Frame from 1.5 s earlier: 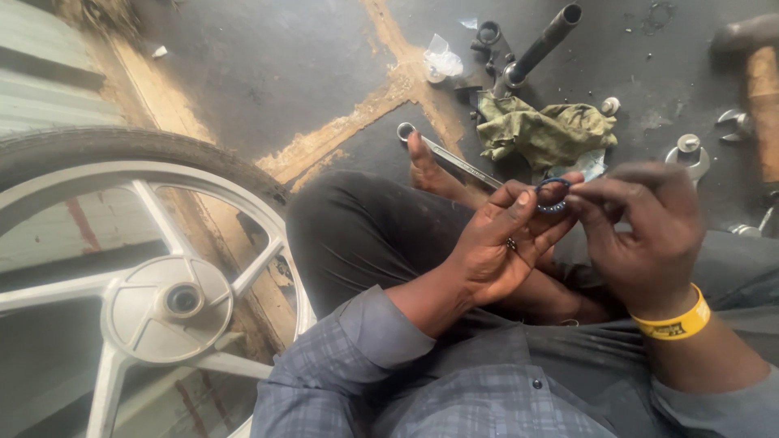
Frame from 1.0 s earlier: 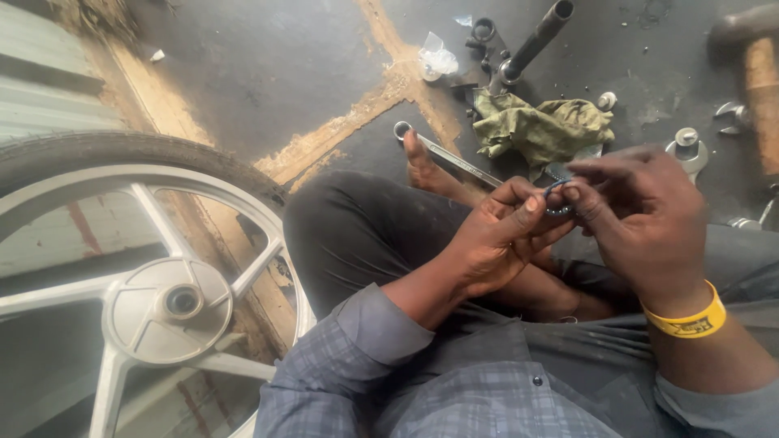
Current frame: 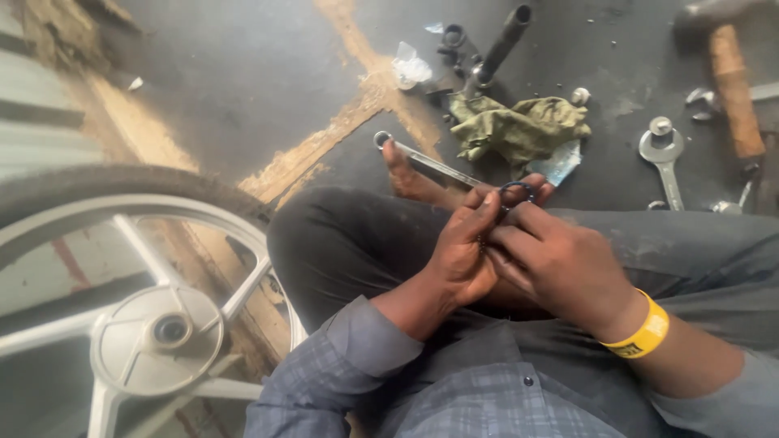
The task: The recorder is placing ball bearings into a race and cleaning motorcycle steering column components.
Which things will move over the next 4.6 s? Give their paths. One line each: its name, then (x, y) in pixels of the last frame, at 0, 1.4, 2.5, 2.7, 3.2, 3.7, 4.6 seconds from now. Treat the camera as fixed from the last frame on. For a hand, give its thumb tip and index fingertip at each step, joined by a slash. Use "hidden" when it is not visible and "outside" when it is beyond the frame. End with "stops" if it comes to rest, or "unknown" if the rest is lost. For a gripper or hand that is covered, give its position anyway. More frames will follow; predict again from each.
dark ball bearing cage ring: (516, 195) (534, 208) (514, 172) stops
left hand: (493, 194)/(501, 198) (511, 211)/(514, 208) (434, 179)/(443, 226) (436, 180)/(445, 223) (418, 179)/(476, 184) (604, 275)/(597, 223) (486, 202)/(532, 206)
right hand: (494, 257)/(494, 237) (551, 202)/(548, 185) (543, 164)/(539, 147) (578, 143)/(577, 132) (592, 130)/(564, 132) (530, 192)/(490, 199) (531, 281)/(510, 257)

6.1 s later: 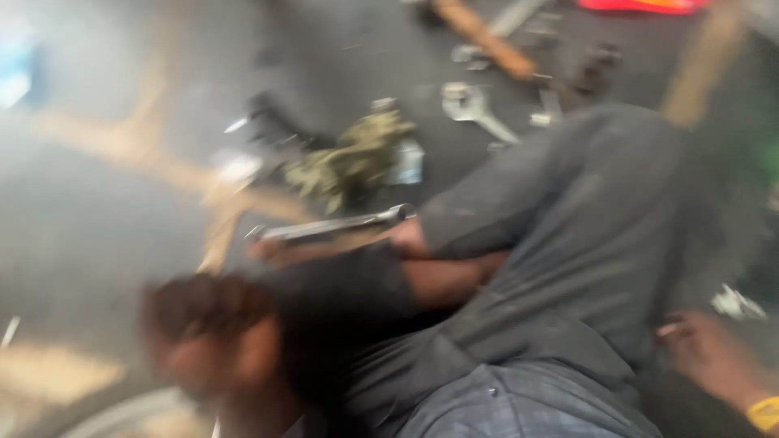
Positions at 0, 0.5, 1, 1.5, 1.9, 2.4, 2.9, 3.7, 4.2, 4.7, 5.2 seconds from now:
dark ball bearing cage ring: hidden hidden hidden outside (359, 28) (329, 207) (293, 207) (304, 217) hidden hidden hidden
olive green rag: (349, 162) (349, 162) (349, 162) (349, 162) (349, 162) (349, 162) (325, 175) (338, 189) (343, 173) (370, 186) (342, 199)
left hand: (154, 281)/(192, 333) (141, 263)/(171, 321) (173, 260)/(203, 296) (217, 267)/(249, 293) (230, 233)/(254, 252) (334, 214)/(329, 204) (304, 210)/(309, 206) (310, 208)/(310, 219) (329, 176)/(322, 168) (338, 190)/(333, 192) (342, 209)/(328, 208)
right hand: (653, 351)/(654, 327) (610, 348)/(602, 326) unknown

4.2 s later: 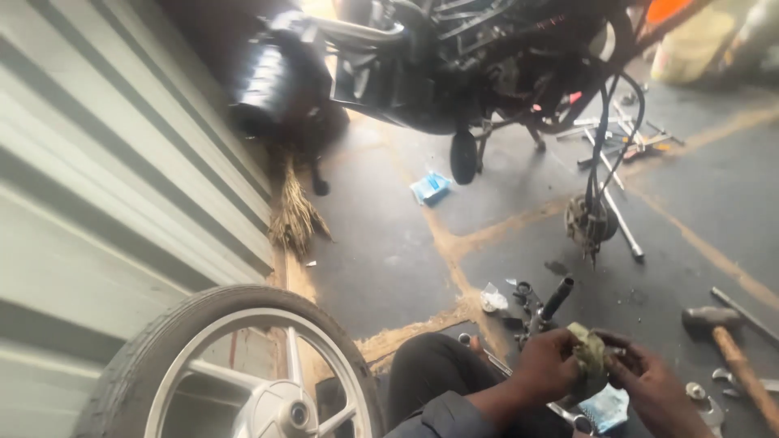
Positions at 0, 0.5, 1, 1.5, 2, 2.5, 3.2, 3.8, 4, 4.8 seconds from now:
olive green rag: (585, 360) (600, 386) (577, 370) (573, 391) (602, 378) (588, 385) (576, 359) (586, 389) (593, 375) (623, 379)
left hand: (581, 351)/(576, 343) (587, 361)/(574, 361) (582, 372)/(566, 365) (563, 355)/(561, 361) (560, 365)/(562, 352) (586, 385)/(571, 334) (569, 371)/(564, 344) (566, 368)/(567, 374) (564, 364)/(569, 367) (538, 346)/(540, 337)
right hand: (610, 355)/(605, 329) (601, 361)/(596, 352) (592, 379)/(583, 359) (591, 394)/(580, 373) (631, 363)/(610, 341) (604, 386)/(582, 377) (601, 392)/(594, 346) (622, 381)/(625, 357) (641, 380)/(646, 364) (731, 377)/(724, 371)

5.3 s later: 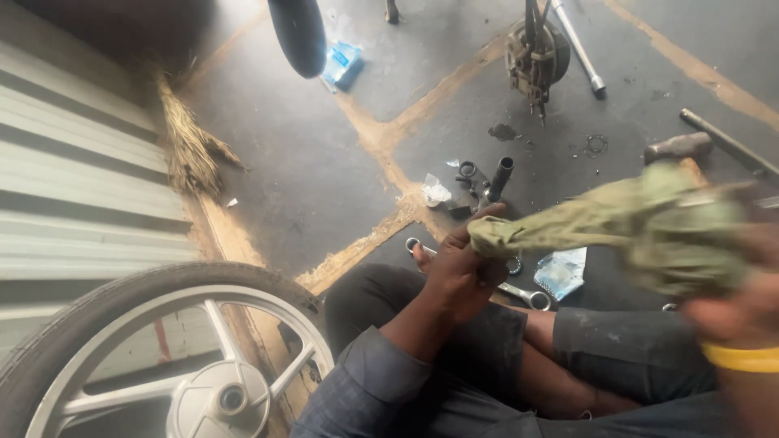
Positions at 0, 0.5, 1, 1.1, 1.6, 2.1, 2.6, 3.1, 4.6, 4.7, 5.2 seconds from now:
dark ball bearing cage ring: hidden hidden hidden hidden hidden (516, 239) (573, 253) (663, 217) hidden hidden (637, 268)
olive green rag: (633, 229) (571, 279) (557, 272) (556, 276) (566, 283) (531, 312) (562, 306) (520, 259) (525, 349) stops
left hand: (493, 238)/(499, 210) (521, 266)/(528, 254) (512, 250)/(508, 250) (507, 249)/(500, 250) (538, 267)/(517, 258) (533, 272)/(543, 251) (542, 280)/(556, 276) (430, 212)/(443, 201) (612, 375)/(607, 311) (614, 351)/(606, 316) (592, 350)/(598, 323)
right hand: (736, 226)/(707, 208) (622, 265)/(620, 236) (593, 263)/(589, 243) (597, 262)/(588, 238) (605, 308)/(586, 287) (581, 330)/(563, 324) (588, 260)/(585, 265) (678, 223)/(674, 232) (598, 296)/(605, 305) (608, 296)/(610, 303) (670, 260)/(644, 272)

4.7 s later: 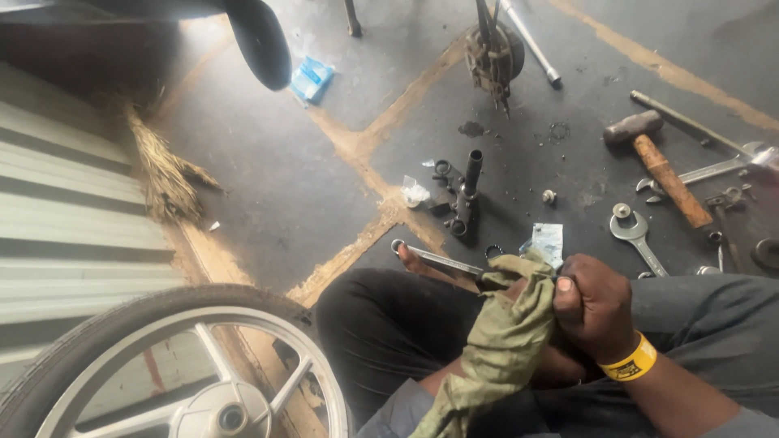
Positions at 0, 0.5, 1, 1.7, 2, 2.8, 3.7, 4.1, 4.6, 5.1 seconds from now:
dark ball bearing cage ring: hidden (585, 247) (526, 268) (524, 278) (538, 266) (580, 229) (514, 276) (521, 275) (526, 301) (646, 218)
olive green rag: (499, 337) (501, 334) (476, 332) (479, 342) (483, 337) (503, 325) (464, 333) (469, 330) (478, 340) (521, 350)
left hand: (574, 327)/(565, 295) (556, 328)/(560, 304) (541, 303)/(537, 283) (542, 289)/(533, 270) (551, 294)/(541, 273) (554, 313)/(542, 284) (474, 322)/(467, 299) (471, 310)/(464, 287) (482, 298)/(475, 274) (482, 313)/(475, 287)
right hand: (562, 275)/(566, 283) (611, 236)/(592, 250) (531, 274)/(529, 268) (541, 288)/(538, 292) (531, 299)/(528, 303) (583, 237)/(575, 259) (531, 295)/(528, 277) (536, 292)/(529, 274) (535, 292)/(549, 302) (640, 214)/(636, 245)

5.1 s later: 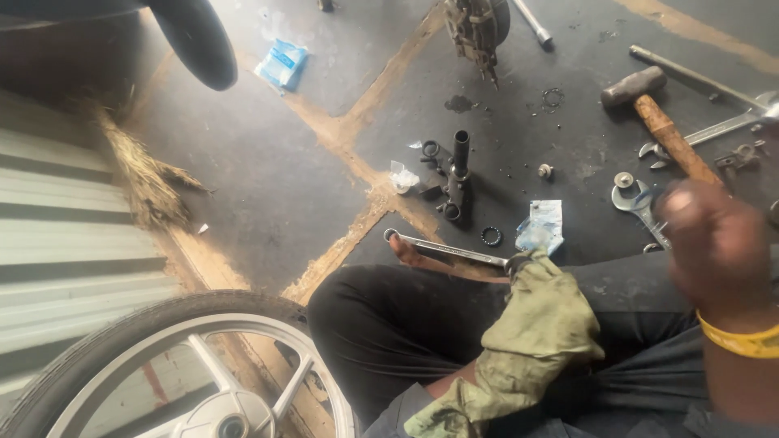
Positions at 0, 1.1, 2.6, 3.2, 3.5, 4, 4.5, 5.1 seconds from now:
dark ball bearing cage ring: (665, 209) (556, 302) (560, 288) (651, 214) (628, 230) (580, 218) (544, 200) (540, 208)
olive green rag: (529, 343) (501, 336) (495, 345) (525, 374) (534, 380) (519, 356) stops
left hand: (489, 305)/(481, 278) (570, 328)/(553, 280) (564, 366)/(550, 322) (552, 375)/(556, 353) (560, 412)/(566, 407) (541, 257)/(539, 248) (532, 212)/(531, 211) (526, 216)/(522, 225)
right hand: (659, 207)/(653, 238) (560, 299)/(584, 295) (577, 274)/(597, 284) (681, 212)/(654, 235) (657, 222)/(632, 218) (605, 224)/(595, 199) (555, 191)/(544, 193) (549, 201)/(543, 198)

